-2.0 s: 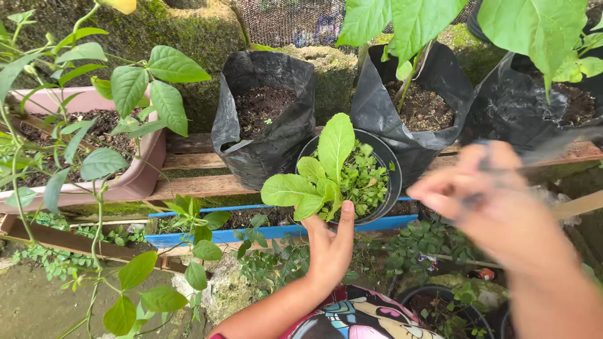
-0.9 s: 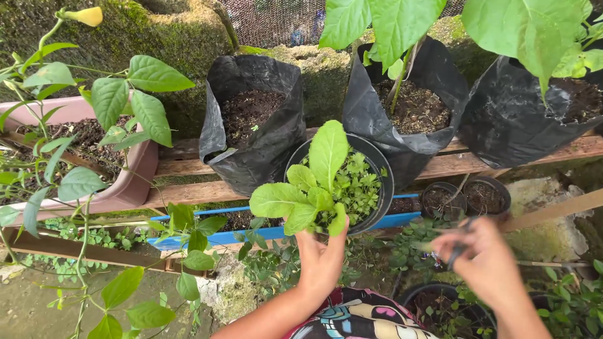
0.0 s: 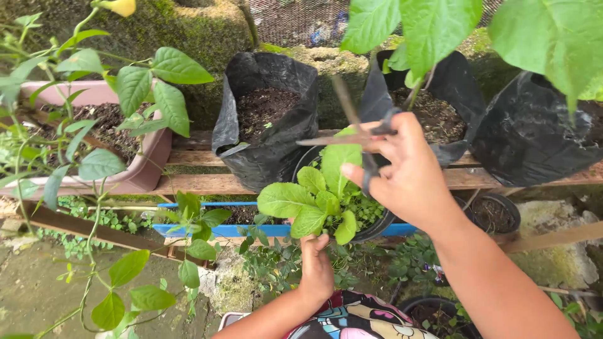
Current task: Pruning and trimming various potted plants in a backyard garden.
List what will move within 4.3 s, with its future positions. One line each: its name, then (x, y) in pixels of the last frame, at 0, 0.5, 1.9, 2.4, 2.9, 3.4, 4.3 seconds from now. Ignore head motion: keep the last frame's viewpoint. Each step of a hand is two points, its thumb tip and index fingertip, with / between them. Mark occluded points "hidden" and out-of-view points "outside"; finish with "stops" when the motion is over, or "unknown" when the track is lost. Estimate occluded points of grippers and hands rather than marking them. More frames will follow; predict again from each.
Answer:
round black pot with leafy green plant: (347, 192) (362, 190) (379, 195) (362, 189) (366, 190) (366, 180) (356, 180)
scissors with gray-blue handles: (361, 139) (443, 179) (441, 163) (477, 173) (485, 225) (451, 226) (454, 204)
left hand: (321, 238)/(308, 207) (310, 246)/(314, 203) (356, 233)/(317, 174) (360, 236)/(321, 198) (379, 230)/(335, 212) (380, 234)/(317, 200) (373, 223)/(306, 200)
right hand: (348, 167)/(374, 130) (404, 184)/(436, 161) (426, 175)/(449, 161) (426, 172)/(447, 173) (437, 209)/(440, 193) (410, 212)/(409, 195) (410, 197)/(417, 176)

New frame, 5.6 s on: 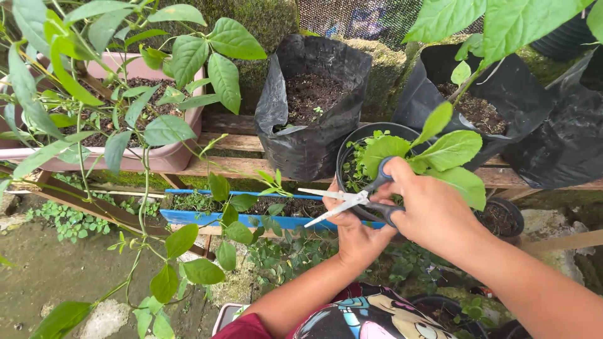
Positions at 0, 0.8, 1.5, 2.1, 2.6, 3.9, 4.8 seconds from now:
scissors with gray-blue handles: (358, 199) (427, 195) (442, 248) (437, 239) (433, 235) stops
left hand: (402, 218)/(336, 183) (406, 213)/(348, 196) (411, 218)/(350, 211) stops
right hand: (400, 212)/(389, 170) (420, 240)/(453, 206) (444, 284)/(516, 286) (441, 278)/(507, 278) (443, 272)/(499, 277) (446, 272)/(489, 249) (445, 271)/(482, 247)

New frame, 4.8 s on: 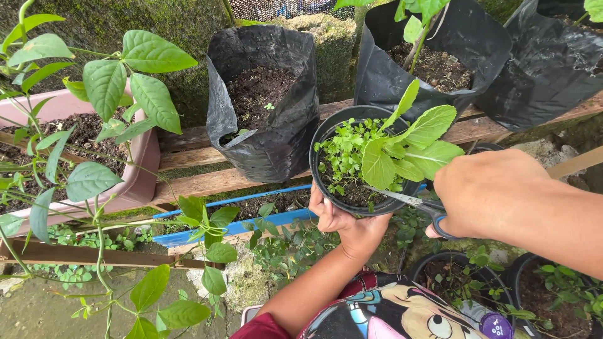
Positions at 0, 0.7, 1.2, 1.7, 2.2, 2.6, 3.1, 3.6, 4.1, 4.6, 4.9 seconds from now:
scissors with gray-blue handles: (417, 202) (427, 205) (377, 192) (341, 189) (341, 186) (394, 170) (493, 183) (421, 177) (562, 184) (536, 178) (480, 196)
left hand: (394, 192)/(328, 204) (394, 195)/(328, 203) (391, 198)/(327, 196) (394, 190)/(326, 188) (393, 192)/(329, 191) (384, 189)/(329, 195) (384, 191)/(328, 197) (386, 189)/(327, 199) (390, 188)/(325, 197) stops
right hand: (437, 242)/(470, 209) (444, 249)/(509, 228) (419, 206)/(397, 198) (380, 185)/(368, 164) (378, 175)/(369, 161) (412, 178)/(417, 155) (478, 211)/(495, 199) (418, 206)/(419, 182) (508, 215)/(479, 208) (516, 208)/(439, 206) (456, 252)/(388, 214)

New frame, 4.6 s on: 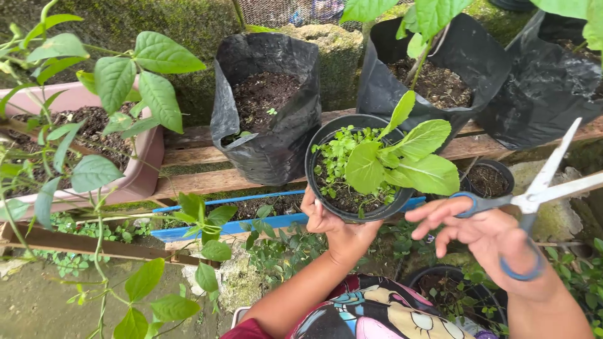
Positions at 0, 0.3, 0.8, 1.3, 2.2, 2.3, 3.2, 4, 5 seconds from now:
scissors with gray-blue handles: (528, 201) (468, 217) (512, 176) (460, 152) (418, 133) (423, 129) (555, 142) (584, 233) (501, 217)
left hand: (386, 204)/(320, 205) (390, 204)/(320, 204) (387, 202)/(325, 204) (386, 201)/(328, 204) (389, 202)/(327, 205) (390, 202)/(327, 205) (387, 201)/(326, 205) (388, 198)/(324, 190) (390, 208)/(312, 151)
right hand: (506, 229)/(432, 221) (440, 272)/(378, 228) (492, 224)/(417, 187) (412, 198)/(367, 152) (388, 171)/(357, 144) (392, 167)/(362, 141) (542, 186)/(439, 161) (542, 264)/(463, 218) (445, 220)/(454, 197)

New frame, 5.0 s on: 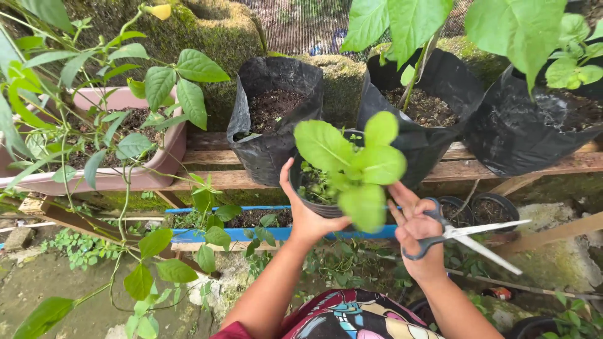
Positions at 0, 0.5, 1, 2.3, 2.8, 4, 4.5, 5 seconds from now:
round black pot with leafy green plant: (339, 175) (365, 201) (373, 200) (364, 183) (353, 187) (374, 192) (382, 189) (388, 186)
scissors with gray-blue handles: (452, 233) (440, 203) (442, 214) (419, 223) (410, 226) (427, 227) (436, 223) (442, 212)
left hand: (352, 215)/(292, 159) (344, 235)/(329, 149) (336, 224)/(340, 147) (290, 205)/(284, 188) (341, 257)/(344, 226) (387, 290)/(399, 270) (355, 222)/(341, 186) (353, 193)/(351, 189)
right hand: (401, 231)/(414, 211) (431, 208)/(391, 197) (419, 220)/(387, 207) (375, 221)/(382, 220) (364, 232)/(366, 222) (398, 228)/(377, 217) (414, 228)/(391, 212) (442, 223)/(399, 202)

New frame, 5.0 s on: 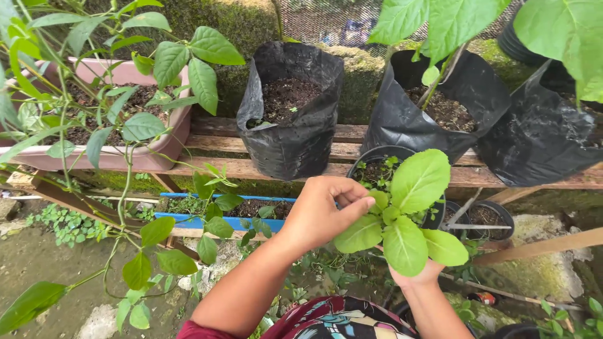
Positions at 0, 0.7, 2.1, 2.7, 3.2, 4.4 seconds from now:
round black pot with leafy green plant: (396, 195) (395, 192) (389, 194) (387, 191) (377, 193) (292, 8)
scissors with gray-blue handles: (448, 226) (446, 219) (447, 217) (445, 214) (443, 212) (402, 25)
left hand: (370, 204)/(368, 199) (398, 195)/(382, 170) (331, 232)/(334, 214) (301, 209)/(302, 198) (348, 259)/(314, 189) (300, 82)/(242, 4)
right hand: (447, 238)/(405, 212) (425, 228)/(401, 216) (439, 226)/(403, 208) (430, 224)/(402, 209) (438, 223)/(398, 207) outside/(304, 15)

